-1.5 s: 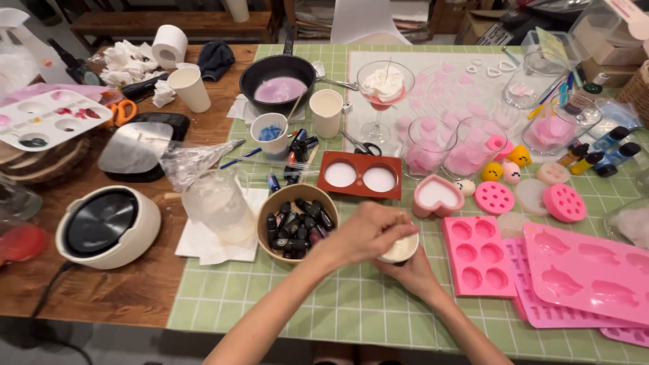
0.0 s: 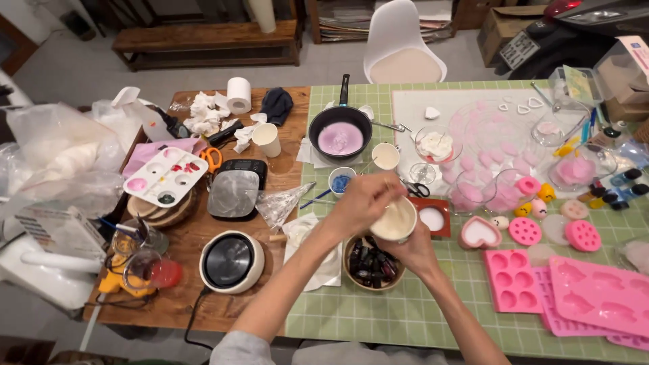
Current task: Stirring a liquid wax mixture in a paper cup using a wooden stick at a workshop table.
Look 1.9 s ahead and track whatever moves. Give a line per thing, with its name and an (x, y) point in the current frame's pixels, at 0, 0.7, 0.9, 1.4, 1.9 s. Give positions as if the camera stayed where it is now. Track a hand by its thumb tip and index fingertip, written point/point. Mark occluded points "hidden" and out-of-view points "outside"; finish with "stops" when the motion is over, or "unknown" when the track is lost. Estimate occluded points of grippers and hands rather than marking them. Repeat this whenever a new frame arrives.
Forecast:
paper cup of cream-colored wax: (394, 221) (366, 185) (366, 186) (371, 182) (370, 180)
thin wooden stirring stick: (396, 210) (351, 170) (366, 161) (359, 164) (359, 157)
left hand: (402, 191)/(398, 194) (367, 144)/(366, 155) (373, 142)/(368, 154) (373, 140)/(371, 151) (371, 137)/(370, 147)
right hand: (379, 237)/(392, 204) (358, 207)/(368, 172) (359, 205)/(367, 175) stops

